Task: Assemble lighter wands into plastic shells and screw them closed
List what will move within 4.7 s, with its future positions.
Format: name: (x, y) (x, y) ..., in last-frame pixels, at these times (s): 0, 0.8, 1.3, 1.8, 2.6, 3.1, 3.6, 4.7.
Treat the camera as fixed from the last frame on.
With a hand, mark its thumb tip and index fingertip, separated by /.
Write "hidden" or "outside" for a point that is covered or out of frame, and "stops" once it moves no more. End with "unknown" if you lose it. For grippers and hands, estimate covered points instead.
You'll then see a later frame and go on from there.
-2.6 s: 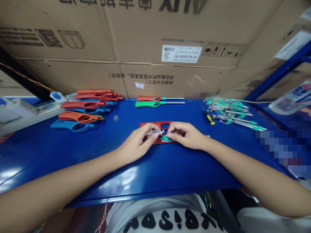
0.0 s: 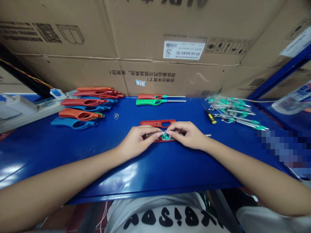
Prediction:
left hand: (161, 134)/(164, 134) (163, 135)/(165, 136) (163, 136)/(165, 134) (162, 135)/(164, 133) (162, 134)/(164, 132) (160, 133)/(162, 128) (157, 141)/(158, 139) (158, 141)/(160, 141)
right hand: (167, 134)/(167, 136) (166, 134)/(166, 136) (167, 133)/(168, 135) (166, 133)/(167, 135) (166, 131)/(166, 135) (168, 127)/(166, 132) (171, 126)/(168, 129) (172, 147)/(160, 144)

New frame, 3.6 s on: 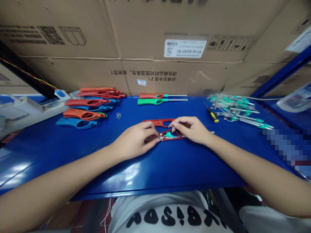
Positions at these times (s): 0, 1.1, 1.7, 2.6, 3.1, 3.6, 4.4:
left hand: (159, 139)/(160, 138) (159, 140)/(162, 140) (158, 140)/(162, 139) (163, 147)/(171, 141) (163, 148)/(171, 141) (159, 140)/(160, 139) (158, 141)/(160, 140)
right hand: (172, 124)/(170, 128) (174, 145)/(162, 143) (175, 138)/(172, 139) (177, 137)/(173, 140) (177, 138)/(174, 139) (177, 138)/(164, 135) (178, 128)/(168, 125)

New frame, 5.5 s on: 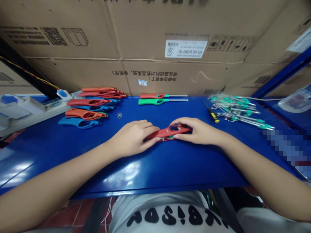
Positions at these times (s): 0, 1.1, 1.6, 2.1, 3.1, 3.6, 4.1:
red lighter shell with metal wand: (166, 138) (165, 138) (165, 138) (166, 134) (165, 134) (164, 130) (159, 131)
left hand: (159, 139)/(159, 132) (156, 141)/(154, 137) (156, 141)/(154, 137) (159, 138)/(156, 135) (161, 139)/(157, 137) (158, 134)/(154, 134) (156, 134)/(154, 133)
right hand: (176, 136)/(170, 127) (173, 140)/(168, 131) (173, 141)/(168, 131) (173, 136)/(171, 134) (173, 133)/(173, 133) (178, 130)/(177, 129) (182, 129)/(179, 123)

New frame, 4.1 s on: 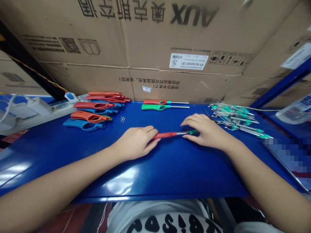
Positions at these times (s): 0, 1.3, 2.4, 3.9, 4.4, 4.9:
red lighter shell with metal wand: (161, 137) (160, 141) (174, 143) (171, 145) (176, 143) (174, 138)
red plastic shell cover half: (161, 135) (160, 139) (174, 142) (172, 144) (176, 142) (174, 137)
black and yellow screwdriver: (214, 123) (214, 123) (195, 105) (167, 110) (190, 115) (195, 118)
small green plastic collar: (193, 133) (175, 140) (194, 140) hidden (196, 140) (191, 133)
left hand: (158, 140)/(156, 138) (160, 143)/(156, 143) (164, 148)/(169, 140) (164, 151)/(170, 142) (165, 146)/(169, 137) (163, 142)/(167, 137)
right hand: (183, 136)/(181, 129) (175, 140)/(178, 142) (198, 100)/(201, 109) (177, 95)/(171, 105) (191, 96)/(191, 106) (182, 110)/(189, 115)

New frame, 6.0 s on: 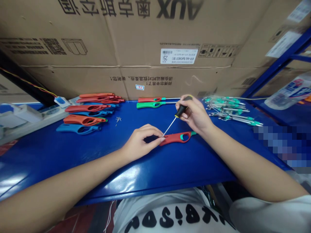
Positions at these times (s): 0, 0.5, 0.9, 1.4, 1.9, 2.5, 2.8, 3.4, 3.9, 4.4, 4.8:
red plastic shell cover half: (175, 137) (175, 138) (174, 138) (172, 138) (172, 138) (169, 139) (169, 140) (169, 139) (170, 139) stops
black and yellow screwdriver: (179, 113) (178, 113) (176, 108) (172, 113) (170, 115) (168, 118) (168, 119) (167, 121) (167, 116) (169, 119) (168, 120)
left hand: (164, 140)/(164, 140) (164, 140)/(165, 139) (164, 140)/(164, 140) (165, 144)/(167, 140) (163, 146)/(166, 136) stops
right hand: (180, 102)/(183, 100) (178, 103)/(182, 100) (173, 112)/(179, 88) (166, 126)/(169, 98) (165, 126)/(168, 101) (165, 134)/(166, 102) (165, 134)/(167, 105) (165, 135)/(165, 108) (162, 133)/(164, 100) (166, 126)/(164, 108) (166, 127)/(161, 109)

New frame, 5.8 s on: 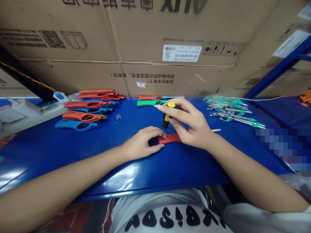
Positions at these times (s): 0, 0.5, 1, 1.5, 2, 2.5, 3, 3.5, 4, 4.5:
black and yellow screwdriver: (167, 117) (173, 117) (171, 116) (174, 119) (170, 115) (174, 120) (167, 116) (172, 118) (169, 119) (167, 117)
right hand: (172, 120)/(158, 108) (168, 123)/(163, 104) (176, 113)/(165, 98) (170, 120)/(161, 105) (173, 114)/(162, 100) (165, 124)/(161, 106) (170, 116)/(160, 98) (167, 118)/(163, 105) (172, 116)/(163, 105) (168, 119)/(159, 103)

